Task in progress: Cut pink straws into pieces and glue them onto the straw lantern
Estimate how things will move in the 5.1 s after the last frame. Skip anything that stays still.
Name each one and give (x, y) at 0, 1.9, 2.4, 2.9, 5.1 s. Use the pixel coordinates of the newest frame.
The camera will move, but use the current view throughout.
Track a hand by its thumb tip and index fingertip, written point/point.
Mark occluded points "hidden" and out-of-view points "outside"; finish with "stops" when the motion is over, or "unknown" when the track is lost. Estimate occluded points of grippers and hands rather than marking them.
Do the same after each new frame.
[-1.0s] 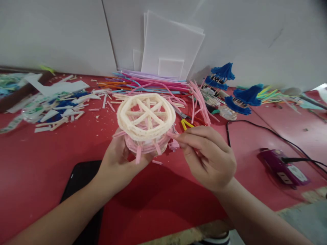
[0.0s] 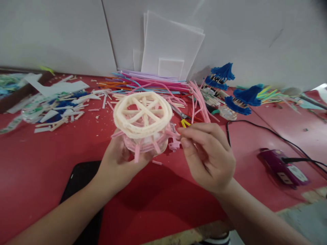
cream and pink straw lantern: (144, 124) (141, 122) (142, 122) (143, 121) (135, 118)
right hand: (187, 140)/(177, 135) (171, 154)/(169, 155) (171, 150)/(166, 148) (172, 148)/(161, 147) (176, 152)/(168, 149)

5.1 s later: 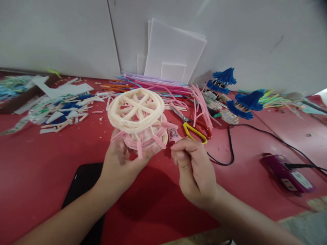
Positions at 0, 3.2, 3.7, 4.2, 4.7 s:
cream and pink straw lantern: (140, 121) (97, 123) stops
bunch of pink straws: (202, 107) (197, 106) (207, 99) (216, 90) (233, 73)
left hand: (156, 145)/(147, 136) (103, 161)/(92, 147) (133, 158)/(132, 137) (144, 161)/(148, 151) (151, 167)/(155, 163)
right hand: (180, 155)/(172, 152) (196, 103)/(199, 100) (201, 98)/(204, 97) unknown

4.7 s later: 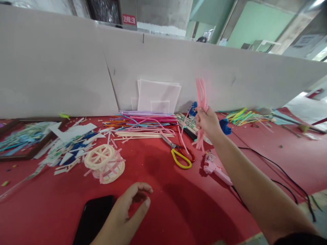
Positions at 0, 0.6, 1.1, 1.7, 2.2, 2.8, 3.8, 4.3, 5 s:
bunch of pink straws: (202, 114) (148, 198) (145, 202) (141, 204) (140, 205) (140, 204) (143, 205) stops
left hand: (146, 198)/(150, 193) (152, 160)/(152, 162) (158, 177)/(159, 181) (157, 172)/(157, 175) (157, 171)/(157, 176) (155, 169)/(156, 176) (160, 175)/(158, 184) (155, 170)/(156, 177) (157, 174)/(157, 181)
right hand: (195, 108)/(189, 115) (146, 196)/(145, 208) (156, 167)/(158, 172) (156, 172)/(154, 173) (157, 170)/(161, 171) (158, 172)/(162, 175) (157, 170)/(160, 176) (157, 169)/(159, 171) (161, 166)/(157, 164)

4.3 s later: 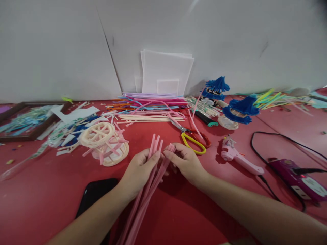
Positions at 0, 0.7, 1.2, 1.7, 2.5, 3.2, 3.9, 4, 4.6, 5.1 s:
bunch of pink straws: (146, 191) (146, 191) (142, 202) (147, 194) (154, 190) (149, 143) (182, 140) (183, 138) (128, 129) (143, 132)
left hand: (161, 152)/(162, 160) (164, 155)/(163, 164) (169, 164)/(165, 170) (163, 161)/(170, 167) (162, 162)/(161, 147) (177, 176)/(165, 188) (171, 157)/(175, 169) (172, 161)/(176, 170) (155, 144)/(157, 150) (162, 148)/(164, 156)
right hand: (164, 150)/(166, 154) (169, 147)/(163, 146) (167, 159)/(155, 153) (180, 145)/(168, 148) (195, 124)/(199, 120) (153, 173)/(161, 170) (172, 149)/(174, 155) (170, 152)/(173, 157) (167, 155)/(168, 164) (159, 160)/(160, 175)

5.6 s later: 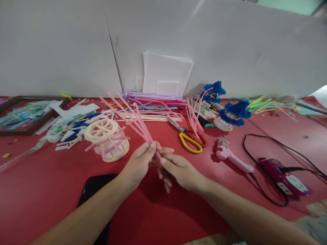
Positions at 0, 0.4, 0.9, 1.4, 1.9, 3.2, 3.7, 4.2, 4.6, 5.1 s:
cream and pink straw lantern: (107, 140) (107, 140) (107, 140) (107, 140) (107, 140) (107, 140) (107, 140) (131, 135) (158, 135) (158, 133)
bunch of pink straws: (143, 129) (142, 130) (144, 129) (144, 129) (144, 129) (148, 206) (149, 209) (148, 212) (149, 209) (147, 206)
left hand: (160, 143)/(159, 151) (159, 142)/(159, 151) (161, 144)/(160, 153) (162, 143)/(160, 154) (162, 147)/(161, 157) (173, 165)/(163, 170) (175, 166)/(169, 172) (176, 167)/(167, 175) (171, 155)/(165, 163) (160, 155)/(160, 162)
right hand: (158, 160)/(160, 171) (159, 166)/(158, 167) (156, 169)/(158, 170) (157, 168)/(157, 169) (157, 159)/(159, 169) (168, 157)/(167, 162) (106, 146)/(94, 115) (118, 137)/(124, 121) (158, 133)/(162, 112) (195, 150)/(192, 143)

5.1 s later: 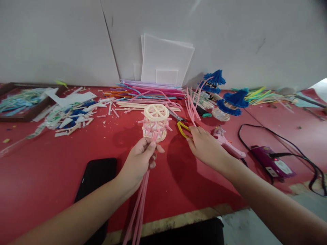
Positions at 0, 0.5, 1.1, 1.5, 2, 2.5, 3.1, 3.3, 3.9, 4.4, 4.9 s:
scissors with yellow and red handles: (182, 123) (182, 124) (182, 124) (186, 122) (199, 120) (217, 156) (197, 149) (195, 144) (190, 142) (189, 140) (191, 138)
right hand: (190, 138)/(188, 131) (187, 137)/(185, 135) (187, 131)/(186, 129) (189, 128)/(193, 128) (191, 115)/(198, 131) (213, 171)/(214, 162) (192, 157)/(204, 154) (189, 154)/(200, 150) (185, 154)/(199, 146) (185, 151)/(195, 144) (190, 145)/(194, 142)

